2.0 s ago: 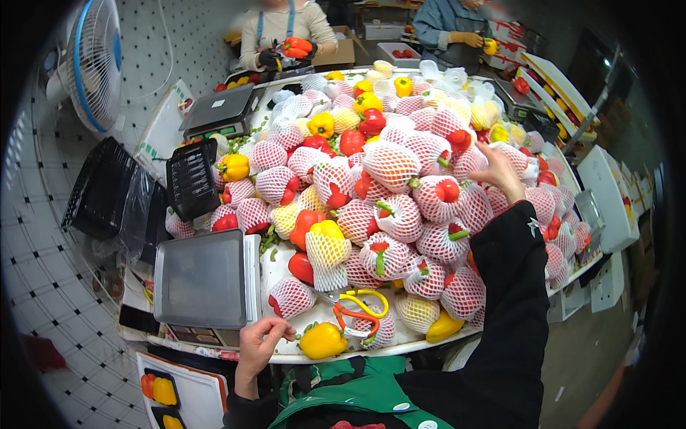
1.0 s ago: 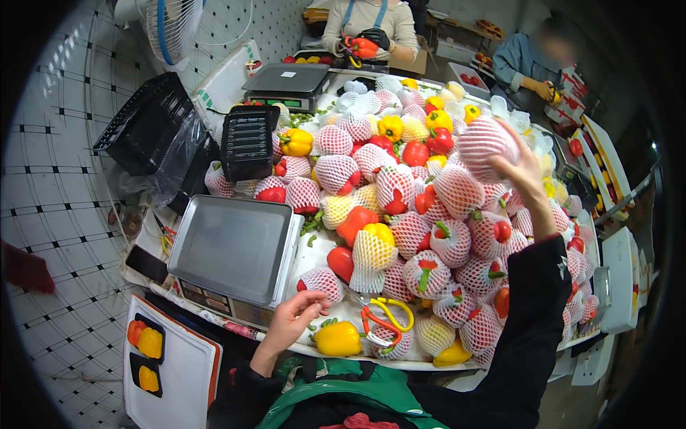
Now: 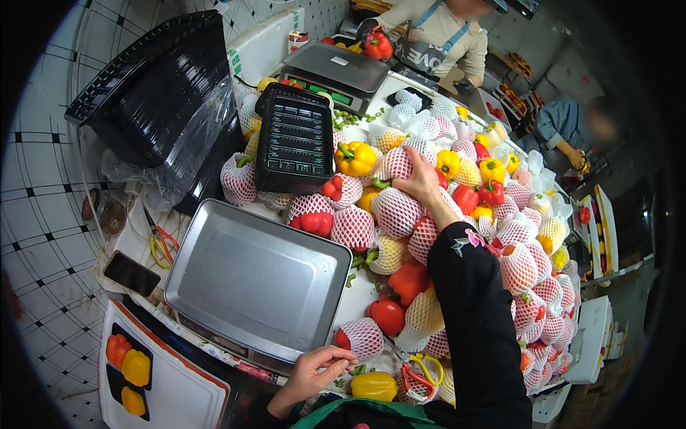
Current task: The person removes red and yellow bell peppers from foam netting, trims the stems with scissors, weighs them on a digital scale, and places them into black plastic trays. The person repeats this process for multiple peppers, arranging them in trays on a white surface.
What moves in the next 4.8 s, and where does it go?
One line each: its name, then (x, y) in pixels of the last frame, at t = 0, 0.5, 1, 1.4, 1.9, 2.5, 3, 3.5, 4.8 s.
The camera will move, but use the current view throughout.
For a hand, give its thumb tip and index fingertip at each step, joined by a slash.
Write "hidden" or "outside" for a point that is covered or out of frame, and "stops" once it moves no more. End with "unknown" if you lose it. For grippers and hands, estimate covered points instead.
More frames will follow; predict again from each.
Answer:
red bell pepper: (400, 165) (362, 303) (345, 367) (386, 369) (492, 332) (330, 380) (282, 362) (297, 349) (339, 344)
white foam net: (400, 165) (360, 293) (344, 369) (356, 372) (375, 386) (336, 381) stops
scissors with yellow and orange handles: (415, 369) (415, 369) (415, 369) (415, 369) (415, 369) (415, 369) (414, 353) (414, 351) (407, 341)
left hand: (345, 365)/(353, 358) (300, 325)/(338, 304) (357, 400)/(309, 355) (371, 403)/(355, 396) (377, 416)/(386, 388) (291, 410)/(304, 355) (240, 377)/(261, 341) (249, 360)/(297, 330) (308, 345)/(337, 323)
right hand: (398, 181)/(409, 146) (385, 322)/(373, 253) (393, 381)/(401, 332) (413, 369)/(382, 332) (508, 349)/(486, 315) (443, 371)/(445, 349) (415, 362)/(424, 357) (416, 373)/(431, 356) (411, 358)/(431, 356)

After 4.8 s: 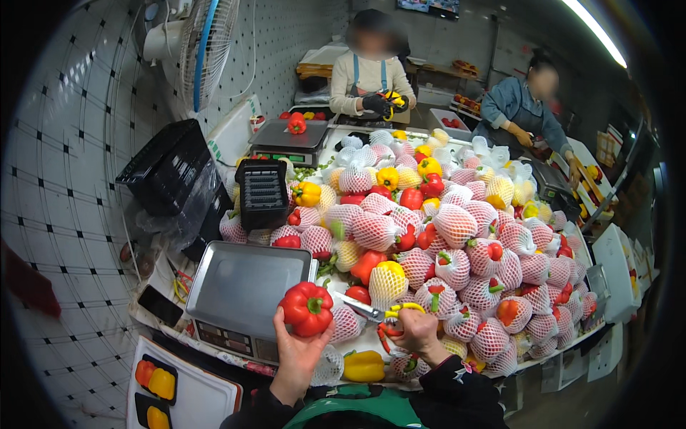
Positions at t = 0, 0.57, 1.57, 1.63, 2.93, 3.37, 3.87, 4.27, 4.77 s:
red bell pepper: (307, 309) (317, 301) (343, 318) (344, 317) (396, 287) (409, 294) (315, 351) (298, 362) (295, 374)
scissors with yellow and orange handles: (384, 317) (382, 328) (402, 334) stops
yellow bell pepper: (158, 418) (158, 418) (158, 418) (158, 418) (158, 418) (158, 418) (173, 410) (171, 418) (151, 415)
left hand: (279, 305)/(307, 298) (301, 307)/(312, 291) (324, 313)/(319, 298) (319, 315)/(316, 302) (297, 374)/(293, 367) (166, 407)/(154, 402) (165, 421)/(165, 425) (164, 428)/outside (139, 422)/(141, 419)
right hand: (384, 325)/(402, 319) (381, 335)/(384, 303) (353, 342)/(358, 293) (357, 332)/(360, 293) (410, 296)/(396, 288) (413, 287)/(396, 281) (326, 362)/(327, 334) (305, 371)/(308, 344) (299, 389)/(305, 353)

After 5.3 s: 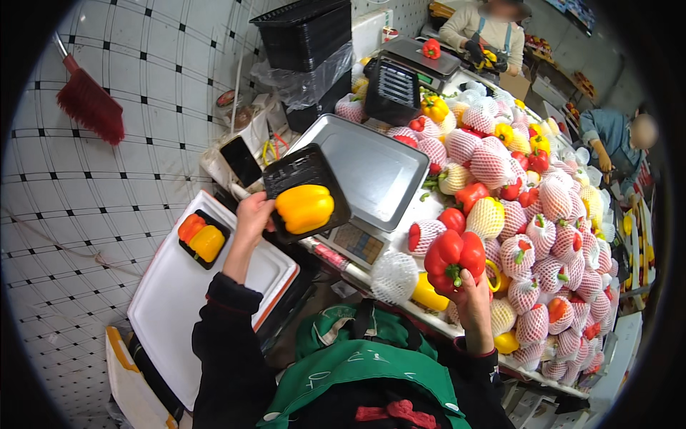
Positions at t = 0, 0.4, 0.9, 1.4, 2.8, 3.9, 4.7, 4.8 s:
red bell pepper: (456, 260) (465, 232) (377, 139) (357, 157) stops
black plastic tray: (305, 187) (376, 178) (366, 178) stops
yellow bell pepper: (304, 208) (381, 191) stops
small stack of black plastic trays: (392, 91) (392, 91) (392, 91) (392, 91) (392, 91) (395, 93) (441, 100) (438, 100)
left hand: (273, 201)/(277, 203) (349, 184)/(343, 189) (328, 212)/(325, 202) (343, 246)/(350, 228) (340, 213)/(338, 197) (386, 97)/(375, 103) (434, 126)/(421, 87) (428, 119)/(415, 89)
right hand: (466, 269)/(464, 249) (470, 243)/(479, 217) (370, 147)/(398, 125) (367, 175)/(371, 159) (402, 261)/(387, 236) (430, 141)/(432, 131) (445, 147)/(437, 151) (441, 143)/(435, 150)

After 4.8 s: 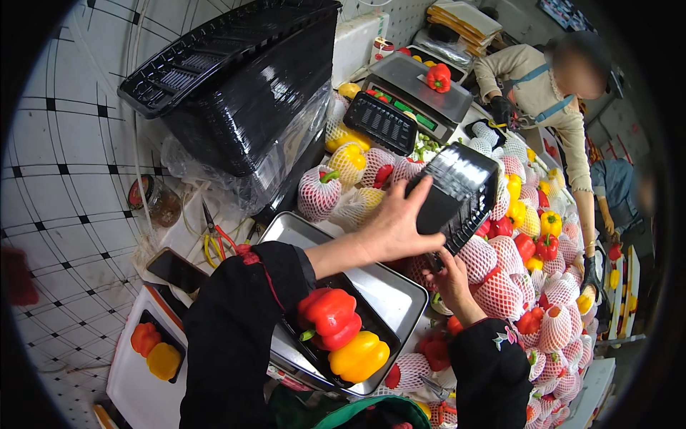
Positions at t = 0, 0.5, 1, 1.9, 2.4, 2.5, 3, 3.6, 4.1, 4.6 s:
dark red bell pepper: (392, 251) (392, 251) (392, 251) (391, 247) (417, 254) (442, 256) (477, 355) (414, 416) (403, 408) (418, 404)
white foam net: (390, 240) (390, 240) (390, 240) (388, 235) (418, 234) (440, 232) (465, 307) (426, 392) (477, 390) (552, 300)
small stack of black plastic trays: (456, 198) (421, 175) (410, 170) stops
netted red pepper with green stem: (319, 192) (319, 192) (329, 195) (326, 208) (325, 199) stops
left hand: (437, 238)/(424, 176) (354, 165)/(350, 152) (321, 216)/(330, 168) (337, 205)/(335, 177) (322, 283)/(333, 257) (312, 331)/(326, 296) (408, 425)/(425, 376) (385, 409)/(372, 365) (375, 413)/(398, 384) (395, 406)/(409, 385)
right hand: (443, 248)/(432, 249) (436, 205)/(422, 217) (414, 204)/(408, 215) (394, 265)/(393, 225) (413, 269)/(421, 224) (431, 276)/(446, 226) (455, 358)/(500, 296) outside (517, 407)/(524, 394) (470, 417)/(489, 390)

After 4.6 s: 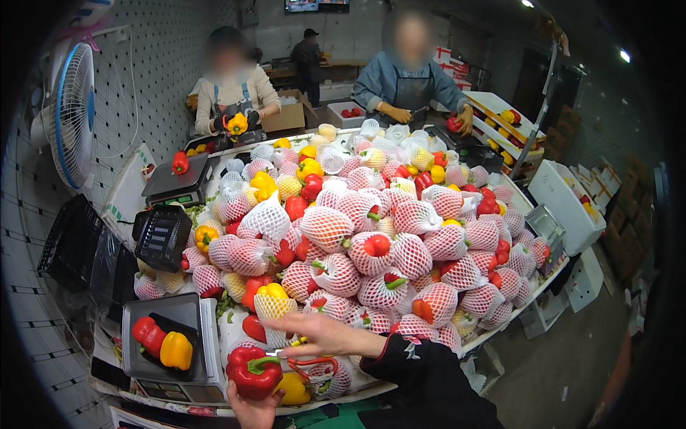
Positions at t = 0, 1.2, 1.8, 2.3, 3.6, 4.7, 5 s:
dark red bell pepper: (254, 372) (277, 335) (256, 366) (278, 384) (180, 382) (196, 372) (156, 373)
white foam net: (266, 221) (272, 204) (272, 204) hidden hidden hidden hidden
scissors with yellow and orange handles: (303, 361) (303, 361) (292, 355) (281, 349) (298, 384) (296, 384) (295, 356)
left hand: (228, 380)/(246, 364) (250, 382)/(253, 371) (238, 379)/(248, 358) (249, 393)/(283, 361) (175, 399)/(184, 363) (201, 389)/(196, 364) (153, 384)/(156, 366)
right hand: (285, 356)/(264, 322) (285, 327)/(280, 338) (285, 359)/(270, 342) (291, 367)/(283, 368) (302, 407)/(300, 393) (297, 393)/(305, 400) (303, 367)/(318, 353)

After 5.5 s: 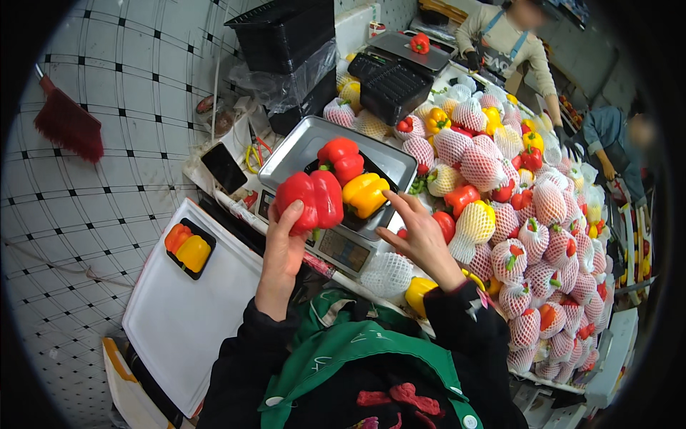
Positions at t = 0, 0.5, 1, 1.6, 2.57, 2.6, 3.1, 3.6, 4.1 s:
red bell pepper: (341, 159) (336, 163) (419, 173) (447, 255) (440, 223) (441, 222) (429, 195) stops
dark red bell pepper: (309, 201) (283, 199) (333, 152) (333, 165) stops
left hand: (297, 204)/(288, 186) (264, 203)/(271, 190) (344, 160)/(320, 130) (185, 221)/(191, 211) (316, 190)/(312, 171) (331, 192)/(326, 170) (374, 214)/(369, 183) (368, 213)/(363, 185) (332, 183)/(329, 166)
right hand: (382, 232)/(390, 192) (329, 170)/(344, 134) (425, 176)/(439, 141) (452, 266)/(462, 228) (446, 227)/(457, 203) (447, 224)/(458, 203) (422, 209)/(433, 183) (417, 167)/(426, 151) (409, 100)/(416, 107)

